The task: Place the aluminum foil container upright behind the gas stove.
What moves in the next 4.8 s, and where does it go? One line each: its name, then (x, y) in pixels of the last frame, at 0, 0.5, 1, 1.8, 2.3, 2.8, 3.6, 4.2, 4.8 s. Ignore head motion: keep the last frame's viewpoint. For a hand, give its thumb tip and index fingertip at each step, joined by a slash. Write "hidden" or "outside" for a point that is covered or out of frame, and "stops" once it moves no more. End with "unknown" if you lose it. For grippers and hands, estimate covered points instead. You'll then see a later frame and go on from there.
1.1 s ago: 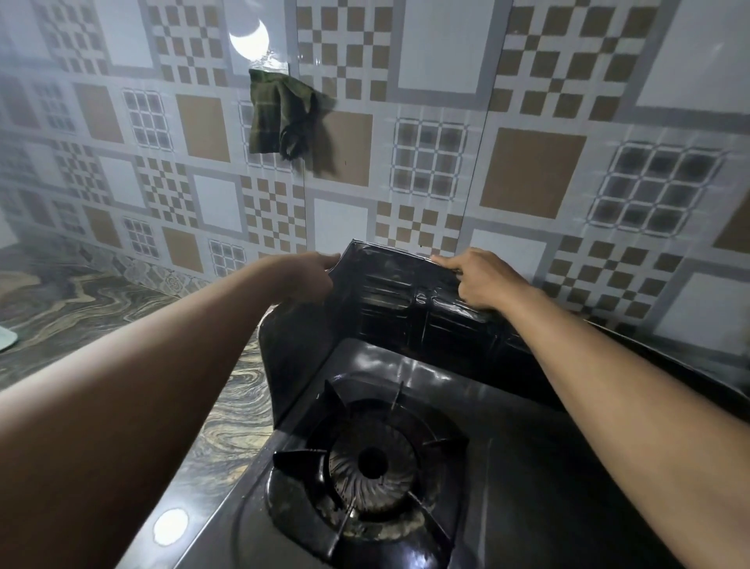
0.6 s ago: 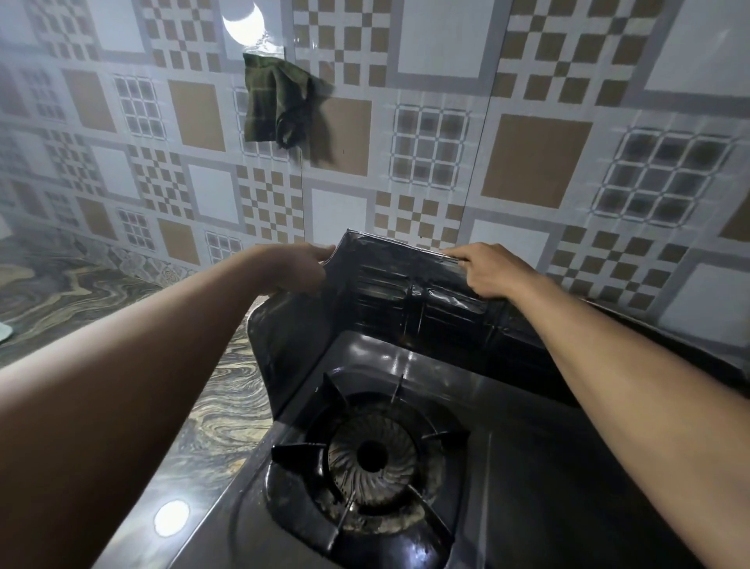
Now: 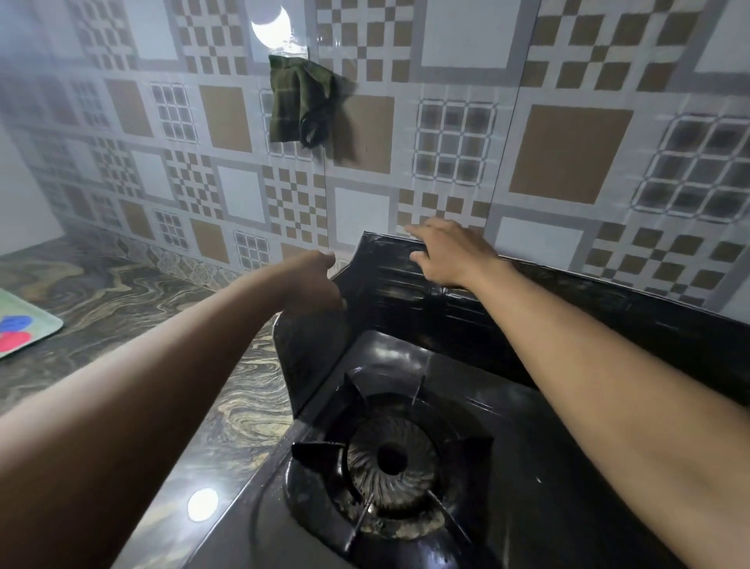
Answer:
folding aluminum foil splash guard: (457, 319) (428, 317) (424, 313) (428, 315) (426, 313) (423, 313) (432, 310) (426, 313) (457, 307)
left hand: (343, 302)/(330, 267) (306, 298)/(326, 294) (325, 317)/(330, 286) (316, 314)/(329, 299) (324, 308)/(327, 295) (321, 292)/(346, 251) (351, 269)/(354, 243) (352, 265)/(355, 258) (354, 264)/(358, 250)
right hand: (414, 252)/(407, 223) (343, 256)/(339, 248) (351, 270)/(343, 251) (357, 279)/(351, 234) (361, 267)/(356, 235) (354, 264)/(356, 242) (400, 247)/(380, 237) (401, 241)/(388, 240) (441, 252)/(447, 257)

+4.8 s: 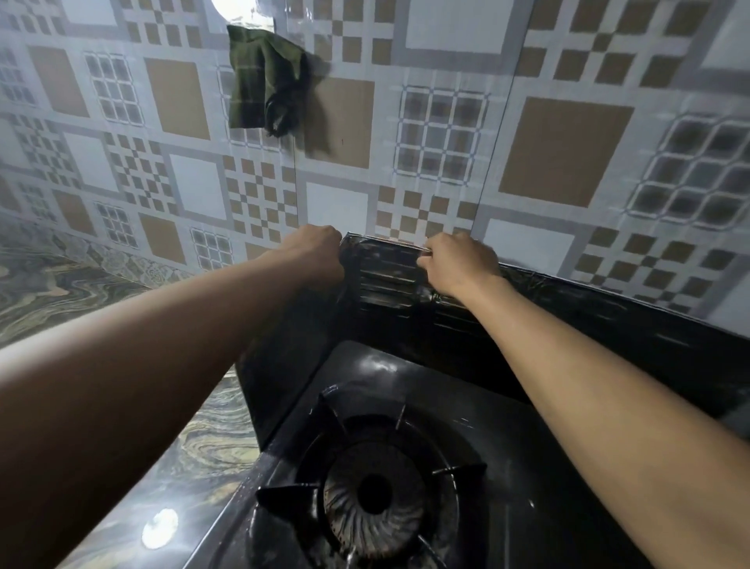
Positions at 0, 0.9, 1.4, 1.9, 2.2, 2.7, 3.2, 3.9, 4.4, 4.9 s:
folding aluminum foil splash guard: (443, 317) (440, 320) (451, 320) (464, 323) (462, 321) (463, 320) (465, 320) (472, 324) (480, 325) (490, 329)
left hand: (330, 269)/(334, 254) (334, 272)/(330, 268) (406, 256)/(415, 251) (424, 250)/(435, 247) (421, 252)/(435, 248) (448, 248)/(454, 248) (466, 263)/(467, 250) (495, 249)/(505, 252) (533, 274)/(531, 259) (552, 287)/(556, 265)
right hand: (426, 257)/(432, 262) (424, 258)/(427, 246) (476, 276)/(470, 262) (496, 275)/(508, 288) (491, 278)/(513, 295) (518, 275)/(518, 270) (515, 284)/(513, 271) (596, 293)/(587, 274) (596, 300)/(602, 280) (622, 307)/(620, 285)

